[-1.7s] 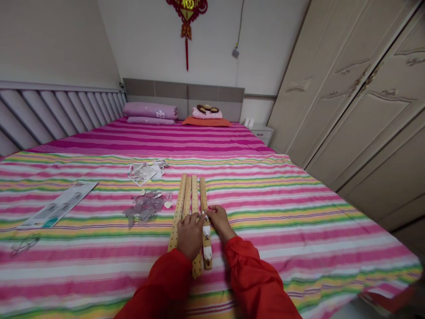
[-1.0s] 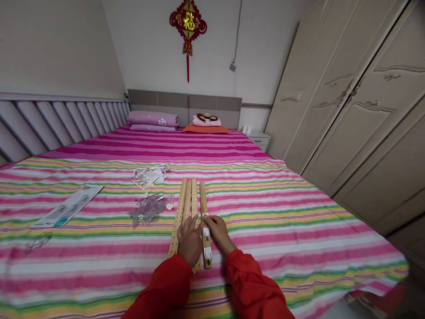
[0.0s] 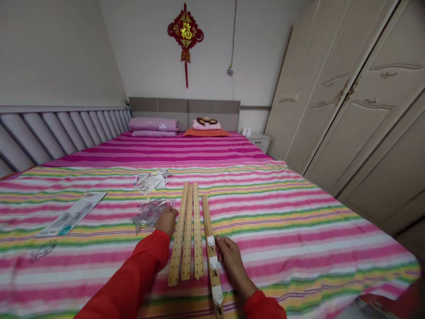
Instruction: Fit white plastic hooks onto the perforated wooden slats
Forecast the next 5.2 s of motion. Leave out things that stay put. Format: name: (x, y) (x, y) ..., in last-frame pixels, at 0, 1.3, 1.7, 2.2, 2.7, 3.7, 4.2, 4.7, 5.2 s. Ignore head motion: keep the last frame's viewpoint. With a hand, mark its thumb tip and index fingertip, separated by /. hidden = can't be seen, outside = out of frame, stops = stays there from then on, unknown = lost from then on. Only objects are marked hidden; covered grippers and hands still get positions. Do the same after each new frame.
white plastic hook: (175, 211) (206, 238) (209, 241) (211, 231) (210, 224) (208, 226) (209, 224) (211, 225) (209, 221)
left hand: (174, 215)/(178, 216) (200, 238)/(201, 234) (206, 241)/(206, 242) (212, 231)/(210, 225) (206, 226)/(207, 222) (199, 237)/(208, 228) (200, 233)/(206, 223) (210, 226)/(209, 224) (209, 226)/(206, 224)
right hand: (217, 235)/(218, 249) (211, 239)/(209, 238) (208, 244)/(207, 238) (211, 229)/(212, 228) (210, 220)/(212, 220) (209, 224)/(210, 223) (210, 223)/(211, 222) (211, 223)/(211, 210) (212, 219)/(212, 218)

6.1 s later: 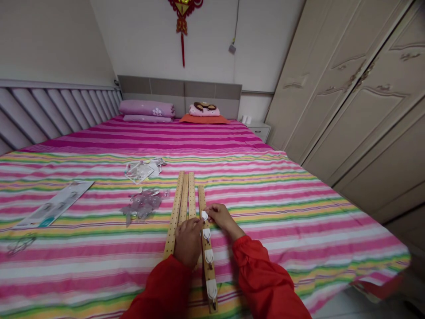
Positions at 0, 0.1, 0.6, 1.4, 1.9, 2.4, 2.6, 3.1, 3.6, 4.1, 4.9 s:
white plastic hook: hidden hidden hidden hidden hidden hidden hidden hidden (159, 201) (196, 221) (205, 207)
left hand: (196, 231)/(205, 220) (196, 231)/(205, 219) (198, 231)/(206, 219) (199, 232)/(206, 221) (201, 233)/(207, 222) (159, 193)/(158, 195) (158, 193)/(156, 194) (149, 190)/(148, 194) (157, 206)/(156, 203) (193, 223)/(193, 221) (205, 207)/(203, 211)
right hand: (204, 211)/(205, 212) (204, 211)/(205, 211) (204, 211)/(205, 212) (201, 212)/(208, 210) (201, 212)/(208, 211) (208, 201)/(212, 214) (209, 201)/(212, 214) (209, 201)/(213, 215) (211, 205)/(213, 215) (199, 223)/(197, 211) (207, 207)/(208, 208)

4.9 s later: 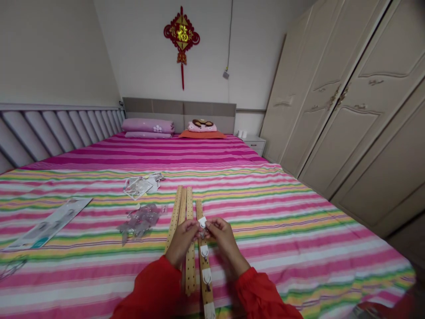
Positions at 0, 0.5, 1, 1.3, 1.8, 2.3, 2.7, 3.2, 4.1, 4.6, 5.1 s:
left hand: (203, 222)/(201, 227) (200, 218)/(201, 218) (196, 223)/(201, 220) (196, 225)/(201, 220) (195, 229)/(201, 221) (195, 228)/(200, 220) (194, 230)/(201, 218) (195, 231)/(201, 219) (197, 231)/(201, 219) (139, 208)/(139, 205) (138, 209)/(139, 204)
right hand: (205, 222)/(206, 224) (203, 218)/(205, 217) (203, 220)/(205, 220) (203, 220)/(205, 220) (204, 219)/(204, 219) (205, 218)/(205, 220) (204, 219)/(201, 214) (201, 214)/(205, 220) (202, 213)/(206, 224) stops

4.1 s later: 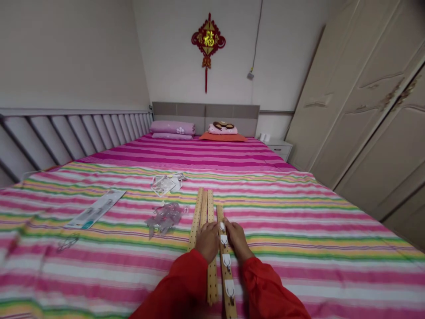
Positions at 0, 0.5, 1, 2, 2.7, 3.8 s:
white plastic hook: (161, 204) (160, 199) (162, 199) (188, 218) (223, 224) (223, 213)
left hand: (218, 235)/(222, 223) (163, 204)/(163, 201) (162, 205)/(163, 200) (186, 217)/(185, 211) (224, 216)/(221, 210) (212, 225)/(220, 215)
right hand: (223, 217)/(227, 229) (226, 217)/(229, 231) (227, 217)/(229, 231) (231, 220)/(233, 229) (225, 222)/(225, 219) (223, 214)/(226, 214)

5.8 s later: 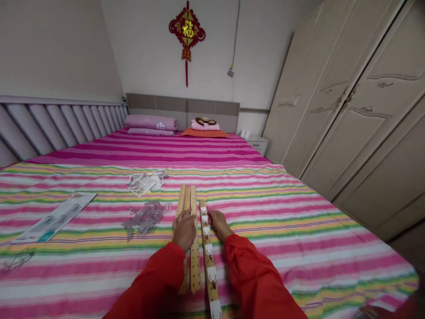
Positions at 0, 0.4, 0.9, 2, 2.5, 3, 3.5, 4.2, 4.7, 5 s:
wooden slat with hooks: (211, 255) (211, 254) (214, 269) (214, 270) (214, 269) (212, 263) stops
clear adhesive hook: hidden hidden hidden (138, 233) (174, 252) (196, 250) (205, 252) (206, 234) (205, 230) (205, 220)
left hand: (192, 224)/(198, 216) (200, 242)/(207, 232) (201, 257)/(211, 244) (141, 232)/(140, 234) (171, 252)/(168, 248) (187, 249)/(193, 249) (202, 248)/(201, 245) (203, 237)/(196, 237) (205, 232)/(199, 233) (204, 224)/(198, 227)

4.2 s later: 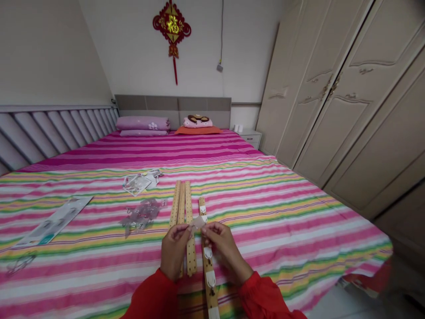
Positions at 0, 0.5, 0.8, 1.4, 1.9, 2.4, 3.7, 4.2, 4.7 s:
clear adhesive hook: (198, 223) (197, 219) (196, 211) (203, 199) (201, 200) stops
left hand: (194, 226)/(189, 227) (197, 221)/(192, 224) (196, 215)/(191, 218) (194, 207)/(194, 204) (193, 210)/(201, 202) (193, 211)/(201, 202) (200, 204)/(201, 202) (199, 205)/(201, 204) (196, 204)/(198, 198)
right hand: (202, 226)/(204, 229) (200, 223)/(200, 222) (199, 217)/(199, 215) (207, 198)/(207, 199) (204, 199)/(205, 199) (204, 200)/(204, 202) (201, 204)/(199, 200) (201, 205)/(200, 201) unknown

